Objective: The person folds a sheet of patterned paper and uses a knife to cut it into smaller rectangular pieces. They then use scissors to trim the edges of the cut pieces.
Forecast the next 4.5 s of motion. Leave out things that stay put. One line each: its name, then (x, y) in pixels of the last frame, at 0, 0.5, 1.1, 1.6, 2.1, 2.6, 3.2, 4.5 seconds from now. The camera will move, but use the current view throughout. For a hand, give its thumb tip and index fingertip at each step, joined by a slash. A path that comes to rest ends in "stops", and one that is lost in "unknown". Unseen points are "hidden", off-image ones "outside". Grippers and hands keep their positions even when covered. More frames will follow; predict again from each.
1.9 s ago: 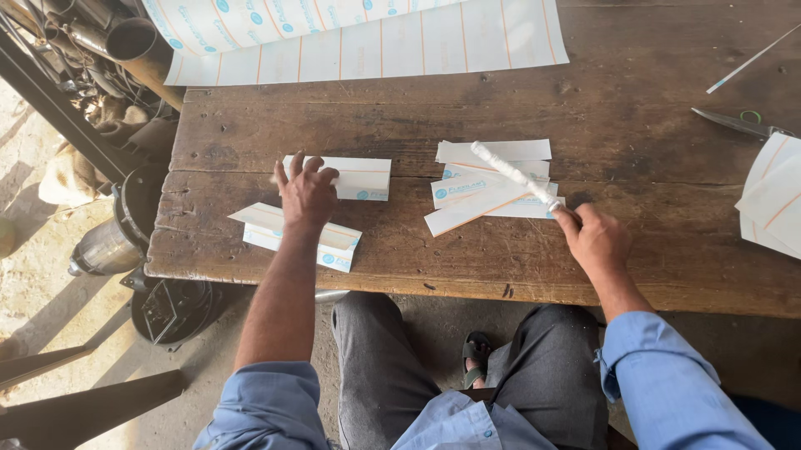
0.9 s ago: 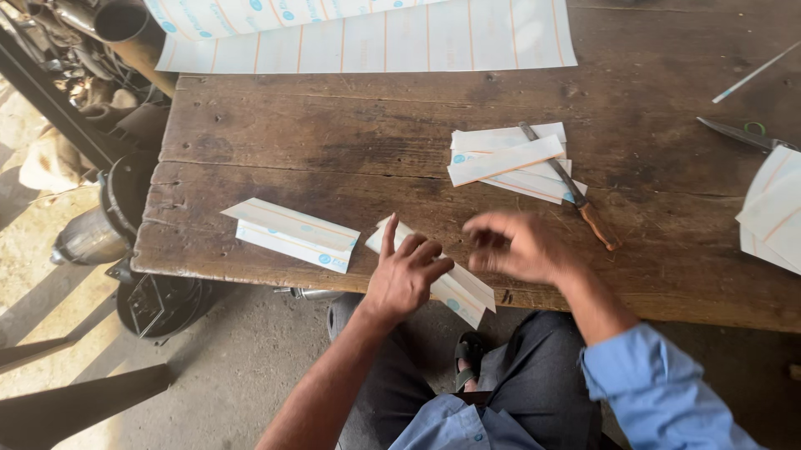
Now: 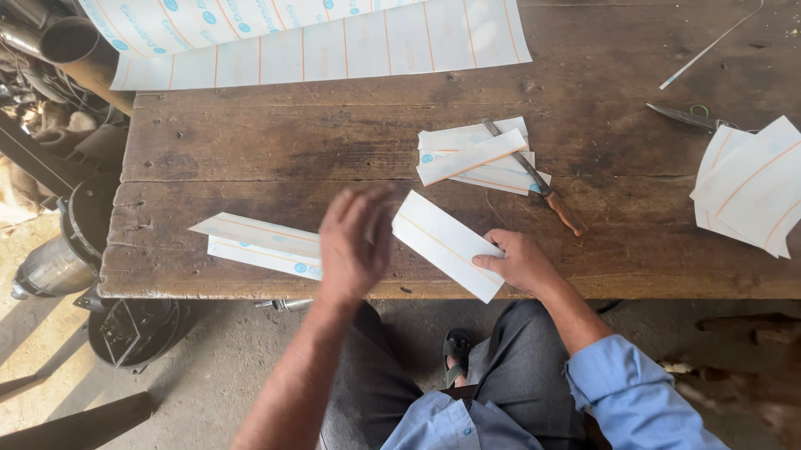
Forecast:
folded patterned paper: (449, 246) (439, 244) (436, 233) stops
left hand: (399, 222)/(402, 201) (450, 277)/(429, 250) (438, 240)/(420, 214) (428, 236)/(404, 207) (427, 237)/(404, 209) stops
right hand: (475, 262)/(481, 255) (455, 230)/(443, 226) (423, 216)/(419, 203) (424, 206)/(412, 193) (417, 212)/(403, 190) (415, 210)/(403, 191) (415, 210)/(404, 190) (495, 287)/(495, 286)

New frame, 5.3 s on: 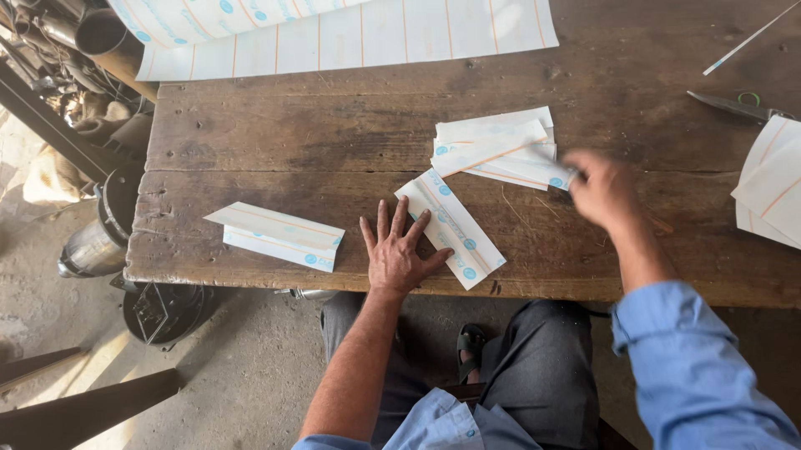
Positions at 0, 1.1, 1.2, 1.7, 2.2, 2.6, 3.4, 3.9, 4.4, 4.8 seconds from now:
knife with wooden handle: (578, 175) (558, 241) (558, 241) (552, 226) (528, 181) (508, 163) (573, 237) (627, 200) stops
folded patterned paper: (451, 229) (451, 229) (451, 229) (452, 227) (457, 229) (455, 231) (449, 233) (481, 286) (463, 241) (458, 234)
left hand: (453, 254)/(427, 213) (455, 260)/(432, 215) (456, 259)/(432, 214) (455, 257)/(432, 213) (456, 254)/(430, 212) (455, 249)/(426, 208) (450, 253)/(437, 217) (460, 285)/(469, 278) (469, 275)/(434, 229) (469, 262)/(445, 221)
right hand: (570, 178)/(566, 163) (517, 225)/(510, 208) (513, 225)/(507, 212) (477, 252)/(476, 246) (457, 204)/(457, 205) (439, 173)/(434, 171) (521, 275)/(514, 276) (543, 258)/(537, 241) (489, 249)/(488, 234) (452, 219)/(446, 206)

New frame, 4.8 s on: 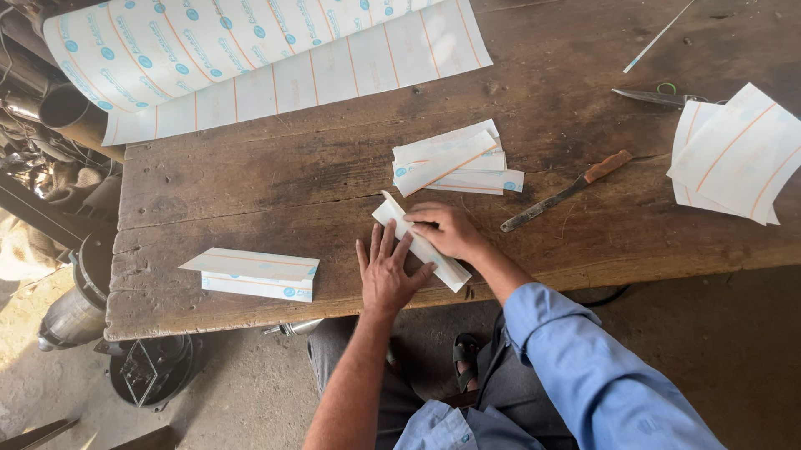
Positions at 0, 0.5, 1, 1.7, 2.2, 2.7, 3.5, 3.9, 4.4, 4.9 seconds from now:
left hand: (436, 268)/(408, 233) (415, 246)/(388, 218) (417, 251)/(388, 223) (420, 253)/(388, 224) (417, 255)/(388, 225) (419, 253)/(388, 223) (418, 255)/(388, 223) (421, 259)/(389, 227) (417, 258)/(396, 229) (409, 255)/(398, 232)
right hand: (414, 230)/(407, 219) (409, 231)/(394, 216) (403, 221)/(389, 206) (403, 222)/(389, 207) (401, 222)/(389, 206) (401, 222)/(388, 206) (400, 222)/(389, 207) (420, 244)/(421, 238) (504, 293)/(502, 286) (508, 301)/(509, 250)

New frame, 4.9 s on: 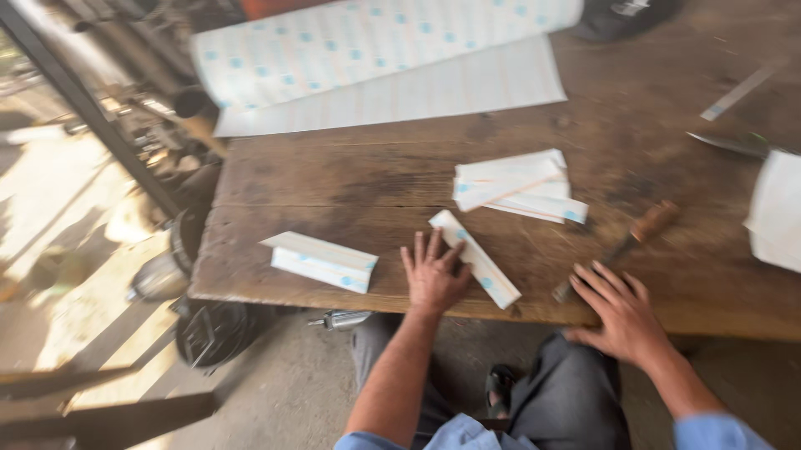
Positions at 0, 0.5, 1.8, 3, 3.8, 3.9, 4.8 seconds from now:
knife with wooden handle: (618, 250) (609, 265) (525, 165) (617, 275) (663, 316) (670, 322) (629, 338)
folded patterned paper: (474, 259) (475, 255) (478, 251) (483, 260) (477, 287) (479, 288) (500, 296)
left hand: (470, 266)/(463, 242) (488, 280)/(463, 240) (497, 273)/(470, 236) (505, 293)/(506, 261) (508, 294)/(494, 286) (510, 296)/(495, 287) (535, 309)/(557, 303)
right hand: (567, 329)/(575, 278) (576, 315)/(574, 301) (459, 196)/(465, 191) (663, 267)/(648, 232) (646, 351)/(653, 335) (667, 356)/(671, 344) (598, 349)/(620, 359)

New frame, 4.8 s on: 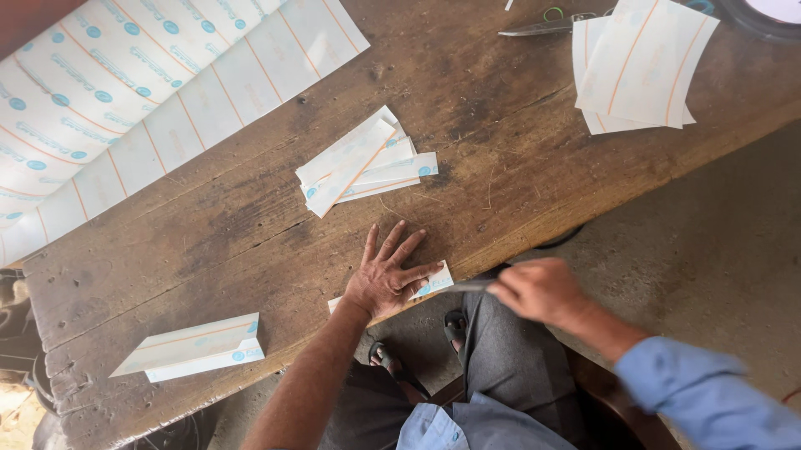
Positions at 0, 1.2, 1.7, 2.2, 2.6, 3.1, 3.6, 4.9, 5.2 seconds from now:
knife with wooden handle: (494, 288) hidden (492, 314) (531, 261) (517, 260) (523, 261) (457, 297) (456, 361) (479, 343)
folded patterned paper: (392, 290) (403, 288) (370, 250) (382, 273) (396, 280) (392, 284) (384, 286) (391, 298) (365, 195)
left hand: (427, 284)/(442, 266) (413, 319)/(419, 272) (362, 250)/(360, 223) (405, 265)/(395, 240) (411, 273)/(402, 269) (416, 286)/(430, 265) (420, 287)/(433, 265) (393, 298)/(399, 286) (374, 216)/(373, 194)
right hand: (493, 287)/(514, 284) (386, 401)/(407, 387) (517, 322)/(519, 326) (558, 273)/(563, 276) (544, 259)/(563, 261) (541, 262)/(561, 256) (462, 298)/(484, 296) (477, 358)/(496, 353) (508, 344)/(517, 344)

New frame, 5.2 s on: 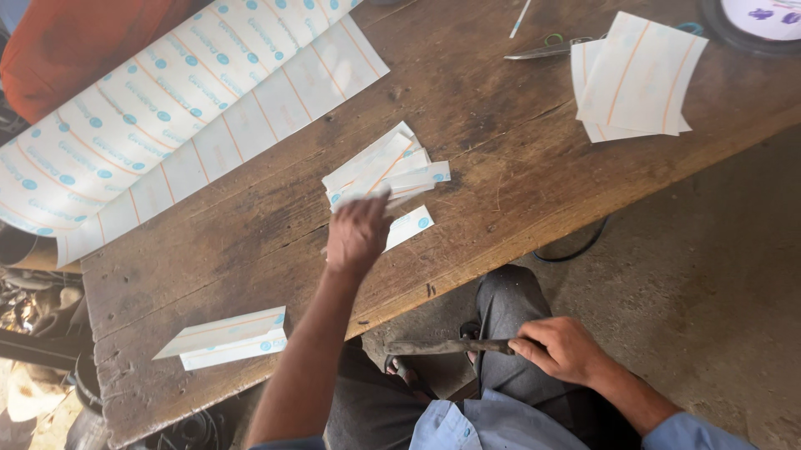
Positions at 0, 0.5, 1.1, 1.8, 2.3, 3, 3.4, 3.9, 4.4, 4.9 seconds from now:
knife with wooden handle: (488, 346) (542, 263) (527, 263) (483, 287) (491, 286) (445, 359) (487, 292) (422, 237) (460, 179) (467, 183)
folded patterned paper with slanted end: (227, 337) (227, 337) (227, 337) (227, 337) (227, 337) (227, 337) (227, 337) (227, 347) (254, 339) (331, 345)
patterned paper strip: (390, 234) (409, 271) (401, 279) (420, 276) (432, 272) (399, 233) (380, 211) (380, 211) (380, 211) (360, 195)
narrow patterned paper strip: hidden hidden hidden hidden hidden (381, 250) (367, 239) (367, 239) (367, 239) (337, 205)
left hand: (389, 221)/(388, 199) (427, 271)/(419, 260) (426, 286)/(445, 267) (447, 279)/(462, 264) (430, 285)/(442, 266) (404, 261)/(397, 215) (298, 247)/(294, 227) (208, 362)/(190, 335) (234, 335)/(236, 331) (310, 336)/(310, 327)
right hand: (516, 347)/(526, 349) (568, 270)/(580, 275) (544, 267)/(566, 266) (488, 293)/(510, 292) (493, 295)/(518, 294) (470, 357)/(483, 355) (514, 305)/(519, 304) (440, 241)/(460, 235) (467, 209)/(481, 193) (345, 224)/(342, 201)

